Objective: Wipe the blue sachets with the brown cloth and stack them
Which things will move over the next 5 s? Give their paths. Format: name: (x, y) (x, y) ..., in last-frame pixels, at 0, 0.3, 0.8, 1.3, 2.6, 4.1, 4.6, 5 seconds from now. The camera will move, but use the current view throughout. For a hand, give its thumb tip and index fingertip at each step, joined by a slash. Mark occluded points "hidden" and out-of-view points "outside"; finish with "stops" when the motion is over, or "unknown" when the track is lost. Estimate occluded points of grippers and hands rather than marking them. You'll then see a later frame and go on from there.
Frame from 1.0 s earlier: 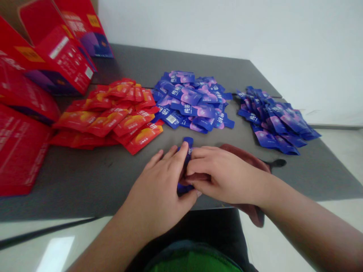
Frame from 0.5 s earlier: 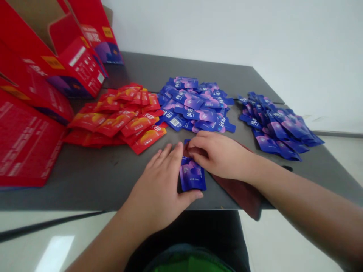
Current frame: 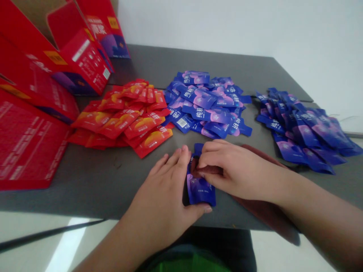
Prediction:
brown cloth: (258, 204) (259, 204) (264, 207) (271, 197) (272, 174) (277, 191) (275, 190) (279, 177)
blue sachet: (201, 181) (202, 181) (202, 182) (197, 175) (205, 167) (213, 191) (204, 179) (205, 183)
left hand: (204, 205)/(190, 149) (205, 207)/(190, 152) (208, 203)/(194, 157) (202, 200)/(193, 153) (204, 200)/(199, 150) (213, 217)/(204, 156) (203, 209)/(201, 156) (199, 211)/(198, 154)
right hand: (202, 174)/(204, 179) (207, 167)/(203, 170) (204, 174)/(203, 179) (211, 199)/(206, 206) (207, 195)/(206, 203) (214, 179)/(216, 183) (221, 199)/(215, 206) (207, 182)/(206, 185)

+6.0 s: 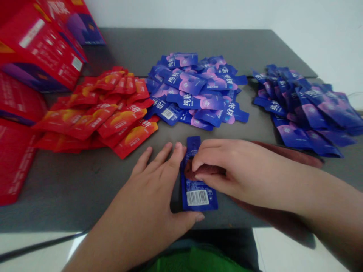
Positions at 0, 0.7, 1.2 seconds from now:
brown cloth: (267, 208) (265, 191) (251, 203)
right hand: (198, 173)/(196, 177) (204, 195)/(199, 202) (204, 169)/(197, 169)

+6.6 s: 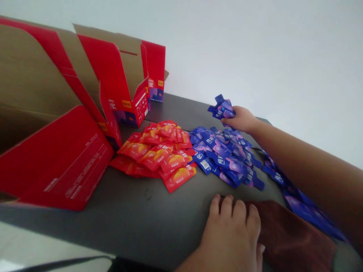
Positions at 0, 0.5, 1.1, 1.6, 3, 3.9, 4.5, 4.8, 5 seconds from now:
brown cloth: (289, 236) (289, 236) (289, 236) (289, 236) outside outside outside outside (288, 271)
blue sachet: (223, 110) (232, 203) (243, 233) (227, 246) (232, 241) (233, 240) (234, 238) (240, 236) (237, 214)
blue sachet: (221, 110) (220, 191) (201, 214) (180, 216) (171, 200) stops
blue sachet: (220, 110) (216, 183) (187, 180) (181, 182) (157, 197) stops
left hand: (267, 246)/(254, 207) (244, 189)/(229, 172) (204, 185)/(192, 172) (189, 186)/(182, 165) (241, 262)/(224, 199) outside/(225, 200) outside/(227, 199) outside/(243, 229) (232, 245)/(241, 219)
right hand: (220, 121)/(224, 118) (230, 243)/(217, 185) (265, 232)/(263, 242) (235, 217)/(224, 192) (245, 215)/(237, 205) (237, 205)/(235, 203) (238, 246)/(238, 251) (247, 202)/(245, 199) (251, 202)/(249, 198)

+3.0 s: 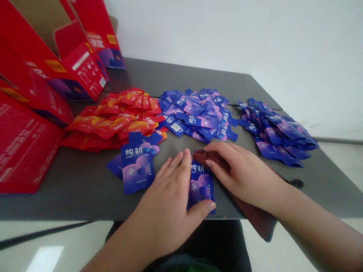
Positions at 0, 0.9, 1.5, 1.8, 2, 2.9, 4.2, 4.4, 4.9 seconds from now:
brown cloth: (250, 202) (247, 202) (257, 222) (249, 200) (248, 198) (253, 214) (263, 208) (268, 205) (286, 208)
blue sachet: (201, 186) (202, 185) (202, 183) (208, 181) (204, 163) (199, 184) (212, 164) (223, 150) (338, 128)
left hand: (207, 199)/(191, 153) (211, 217)/(192, 153) (211, 212)/(195, 152) (226, 218)/(212, 175) (198, 189)/(209, 167) (208, 213)/(197, 149) (198, 186)/(212, 167) (216, 160)/(217, 143) (277, 185)/(276, 150)
right hand: (210, 162)/(204, 155) (206, 157)/(205, 156) (203, 188)/(204, 192) (216, 152)/(215, 150) (219, 150)/(219, 148) (203, 175)/(205, 179) (244, 173)/(240, 169) (244, 172)/(240, 169) (306, 125)/(296, 134)

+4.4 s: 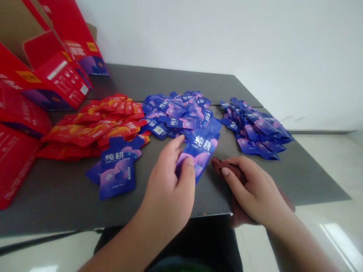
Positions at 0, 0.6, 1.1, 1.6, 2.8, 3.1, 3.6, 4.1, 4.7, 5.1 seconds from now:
brown cloth: (244, 198) (259, 199) (259, 199) (259, 199) (259, 199) (259, 199) (259, 199) (259, 199) (227, 196) (216, 208)
blue sachet: (199, 150) (281, 122) (262, 122) (236, 128) (231, 117) (277, 97) (261, 120) (254, 124) hidden hidden
blue sachet: (117, 171) (117, 171) (117, 171) (117, 171) (117, 171) (117, 171) (117, 171) (117, 171) (168, 173) (189, 178)
left hand: (190, 160)/(191, 143) (250, 178)/(246, 146) (250, 185)/(243, 163) (251, 186)/(242, 163) (251, 186)/(243, 164) (251, 186)/(243, 164) (251, 186)/(243, 164) (241, 187)/(238, 158) (187, 208)/(185, 180) (197, 205)/(182, 154)
right hand: (222, 169)/(220, 166) (271, 120)/(266, 129) (262, 113)/(265, 110) unknown

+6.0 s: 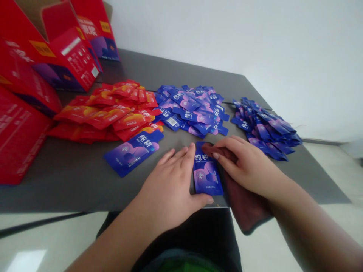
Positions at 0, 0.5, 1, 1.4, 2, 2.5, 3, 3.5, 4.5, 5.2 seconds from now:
small bunch of blue sachets: hidden hidden hidden hidden hidden (229, 117) (229, 117) (225, 117) (131, 181) (134, 171)
left hand: (206, 194)/(195, 147) (209, 195)/(200, 151) (211, 120)/(209, 106) (208, 106)/(213, 110) (211, 132)/(201, 115) (212, 128)/(220, 103) (224, 127)/(222, 118) (207, 127)/(208, 112) (223, 190)/(203, 146) (172, 199)/(163, 170)
right hand: (216, 156)/(211, 154) (211, 165)/(205, 165) (213, 156)/(211, 156) (214, 156)/(213, 156) (214, 156)/(212, 156) (214, 156)/(211, 156) (214, 156)/(211, 155) (213, 157)/(211, 155) (213, 157)/(207, 152) (213, 157)/(206, 150)

